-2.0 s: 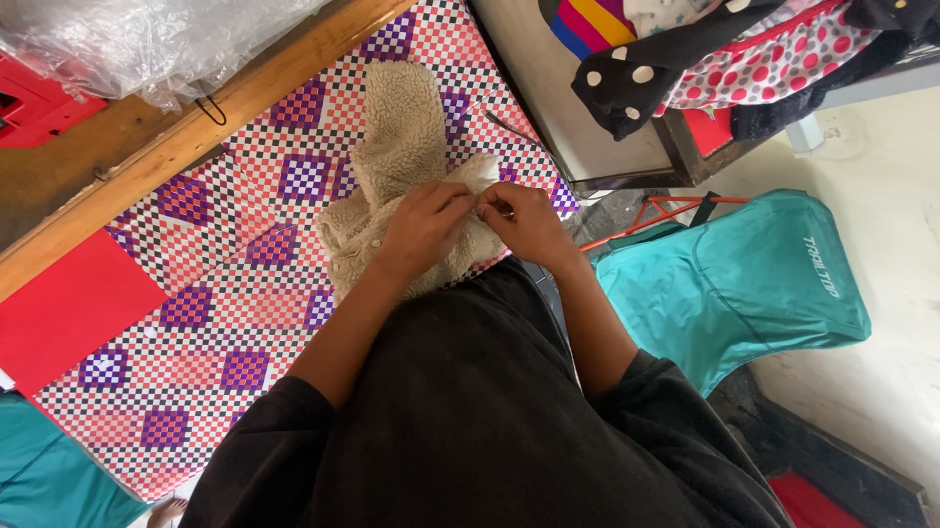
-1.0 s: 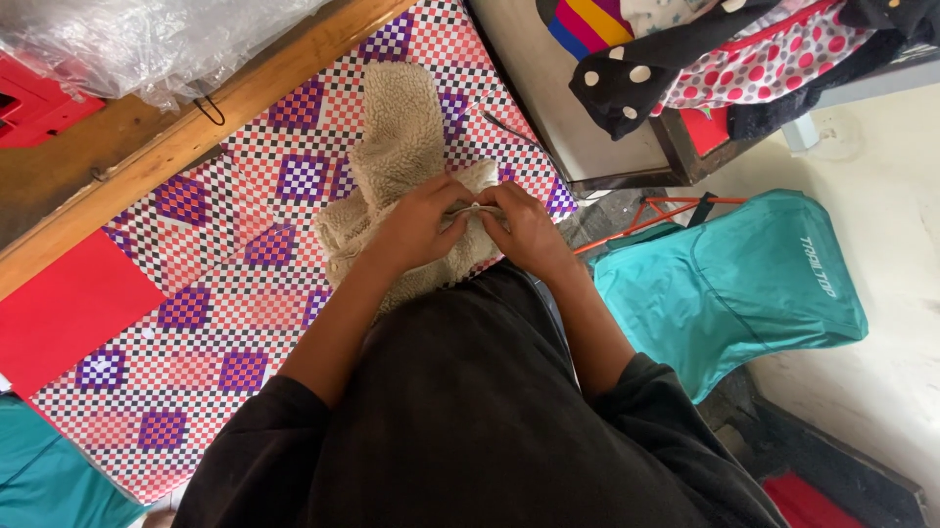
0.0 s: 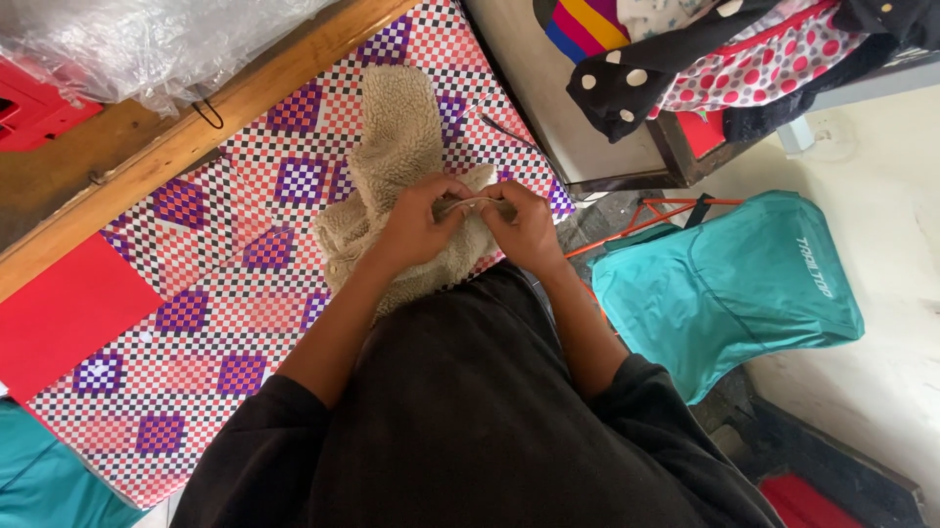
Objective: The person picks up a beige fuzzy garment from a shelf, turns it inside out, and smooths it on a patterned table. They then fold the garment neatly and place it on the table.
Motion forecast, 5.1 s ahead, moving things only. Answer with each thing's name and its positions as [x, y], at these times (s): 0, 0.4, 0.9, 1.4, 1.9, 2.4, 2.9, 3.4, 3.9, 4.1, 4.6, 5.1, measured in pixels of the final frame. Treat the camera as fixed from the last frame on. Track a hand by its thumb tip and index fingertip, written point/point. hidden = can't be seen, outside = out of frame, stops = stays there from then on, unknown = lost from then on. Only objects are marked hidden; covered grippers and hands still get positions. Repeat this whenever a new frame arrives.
beige fuzzy garment: [397, 186] [394, 188] [394, 187] [395, 190] [397, 185] [395, 184] [395, 185] [409, 215] [377, 216] [365, 217] [366, 224] [328, 179]
left hand: [466, 205]/[469, 196] [461, 203]/[466, 202] [449, 192]/[465, 207] [458, 208]/[457, 208] [448, 201]/[453, 202] [449, 191]/[452, 199] [448, 202]/[429, 196] [358, 215]/[323, 199] [279, 195]/[299, 197] [299, 189]/[267, 189] [323, 208]/[329, 181] [161, 262]/[183, 248]
right hand: [485, 206]/[482, 200] [477, 198]/[473, 195] [460, 211]/[467, 197] [461, 209]/[475, 208] [458, 208]/[455, 201] [456, 206]/[459, 202] [465, 212]/[464, 209] [461, 269]/[477, 250] [447, 254]/[449, 220] [427, 220]/[440, 175] [407, 259]/[404, 188] [436, 220]/[472, 182]

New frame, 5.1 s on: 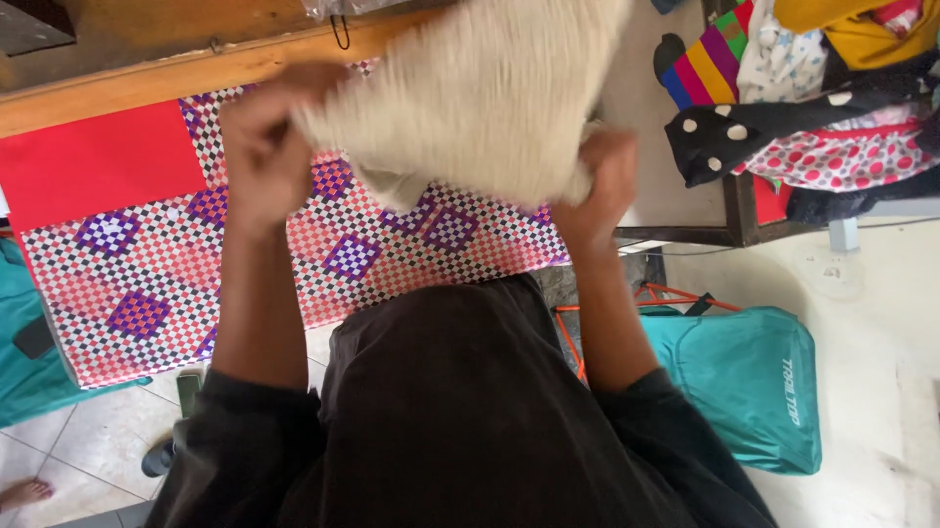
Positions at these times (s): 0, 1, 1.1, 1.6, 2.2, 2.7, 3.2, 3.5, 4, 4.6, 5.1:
beige fuzzy garment: [477, 103] [446, 176] [452, 166] [464, 158] [458, 161] [445, 158] stops
small white sticker: hidden hidden hidden [505, 159] [501, 160] [509, 154] [518, 148] [517, 151] [415, 92] [366, 9] hidden
left hand: [322, 106]/[340, 105] [320, 156]/[353, 139] [258, 142]/[314, 92] [453, 163]/[453, 127] [494, 181]/[504, 139] [491, 184]/[505, 138] [492, 180]/[502, 138] [459, 176]/[468, 147] [405, 87]/[413, 88] [376, 54]/[372, 30] outside
right hand: [546, 177]/[579, 162] [544, 208]/[548, 207] [561, 172]/[571, 169] [517, 172]/[514, 155] [498, 170]/[501, 152] [503, 162]/[504, 158] [525, 149]/[522, 151] [527, 152]/[527, 153] [424, 93]/[419, 87] [375, 21]/[364, 5] outside

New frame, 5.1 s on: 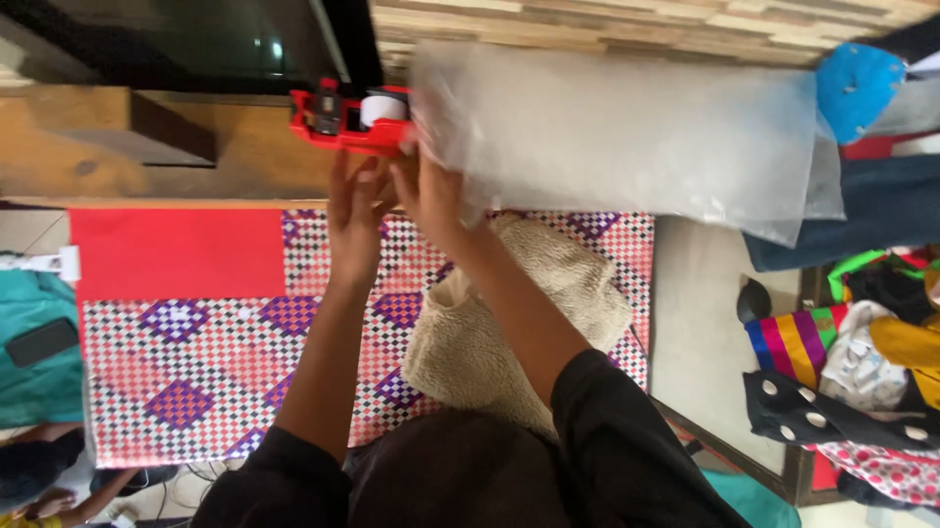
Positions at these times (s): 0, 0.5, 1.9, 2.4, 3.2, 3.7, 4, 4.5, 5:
beige fuzzy garment: [514, 323] [514, 323] [514, 323] [514, 323] [514, 323] [514, 323] [514, 323] [527, 322] [540, 340]
red price label gun: [360, 117] [368, 190] [571, 436] [570, 440] [567, 433] [523, 338] [544, 323] [526, 327] [533, 338]
left hand: [367, 172]/[341, 147] [384, 252]/[317, 182] outside/[571, 416] outside/[576, 427] outside/[578, 423] [577, 456]/[513, 348] [527, 377]/[509, 332] [493, 312]/[467, 298] [509, 345]/[509, 319]
right hand: [390, 162]/[416, 120] [379, 257]/[416, 222] [653, 480]/[651, 452] [660, 485]/[649, 459] [670, 491]/[658, 465] [543, 471]/[576, 401] [533, 411]/[547, 386] [534, 398]/[547, 367] [544, 415]/[549, 395]

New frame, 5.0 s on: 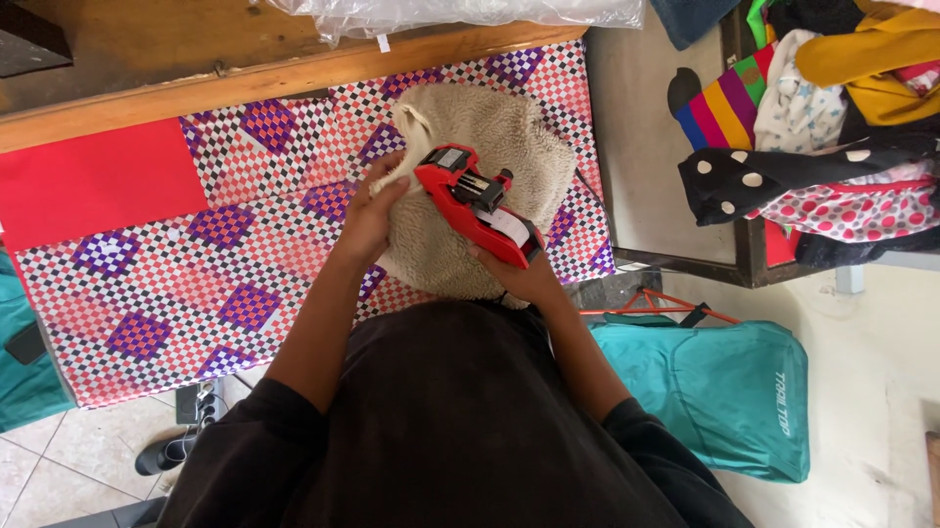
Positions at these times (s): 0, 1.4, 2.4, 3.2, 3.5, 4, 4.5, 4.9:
beige fuzzy garment: [470, 191] [463, 192] [463, 192] [459, 185] [462, 204] [458, 213] [513, 148] [464, 185]
red price label gun: [477, 205] [412, 147] outside [311, 49] stops
left hand: [413, 177]/[414, 156] [431, 211]/[391, 146] [288, 19]/outside [386, 185]/[350, 142] [394, 239]/[383, 219] [429, 160]/[386, 138] [454, 124]/[467, 72] [376, 245]/[406, 230]
right hand: [473, 250]/[477, 232] [417, 236]/[416, 199] [284, 69]/[288, 43] [405, 203]/[407, 179] [498, 248]/[514, 216] [530, 177]/[548, 178] [633, 179]/[662, 163] [546, 284]/[537, 257]

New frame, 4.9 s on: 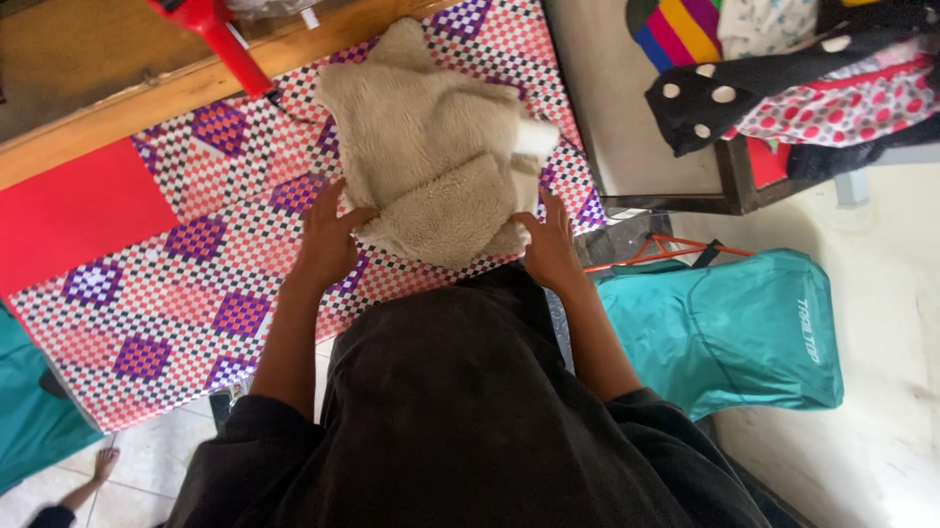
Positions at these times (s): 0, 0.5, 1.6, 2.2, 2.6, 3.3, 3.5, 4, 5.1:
beige fuzzy garment: [433, 158] [431, 165] [430, 186] [428, 172] [432, 160] [425, 167] [427, 164] [429, 176] [426, 168]
left hand: [345, 236]/[373, 216] [374, 248]/[369, 222] [395, 211]/[358, 186] [370, 149]/[358, 76] [400, 180]/[401, 155] [377, 297]/[382, 244] [386, 289]/[392, 265] [402, 300]/[393, 268] [370, 214]/[341, 186]
right hand: [529, 248]/[515, 221] [452, 230]/[455, 191] [530, 202]/[537, 176] [518, 146]/[513, 116] [470, 176]/[481, 164] [481, 279]/[477, 231] [487, 271]/[494, 261] [494, 271]/[500, 262] [484, 234]/[499, 218]

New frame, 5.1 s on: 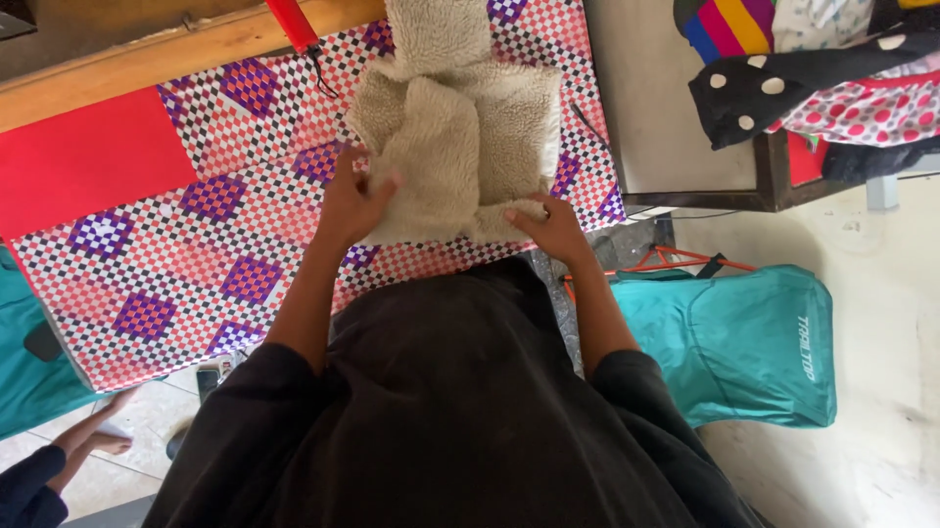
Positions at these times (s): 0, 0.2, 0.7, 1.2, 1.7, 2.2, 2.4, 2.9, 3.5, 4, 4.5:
beige fuzzy garment: [455, 144] [455, 145] [460, 108] [460, 132] [465, 139] [468, 138] [469, 136] [469, 136] [467, 144] [469, 146] [468, 161]
left hand: [400, 180]/[371, 151] [405, 231]/[393, 197] [428, 155]/[426, 134] [440, 215]/[444, 180] [450, 226]/[437, 196] [460, 181]/[453, 102] [457, 196]/[449, 125] [467, 107]/[452, 39] [411, 88]/[407, 83] [390, 52]/[402, 82] [437, 104]/[395, 58]
right hand: [508, 214]/[523, 201] [511, 225]/[518, 220] [535, 135]/[550, 99] [516, 193]/[534, 193] [533, 203]/[547, 158] [482, 111]/[503, 76] [491, 133]/[513, 91] [485, 89]/[509, 40] [503, 85]/[521, 57] [540, 65]/[548, 82] [528, 100]/[538, 97]

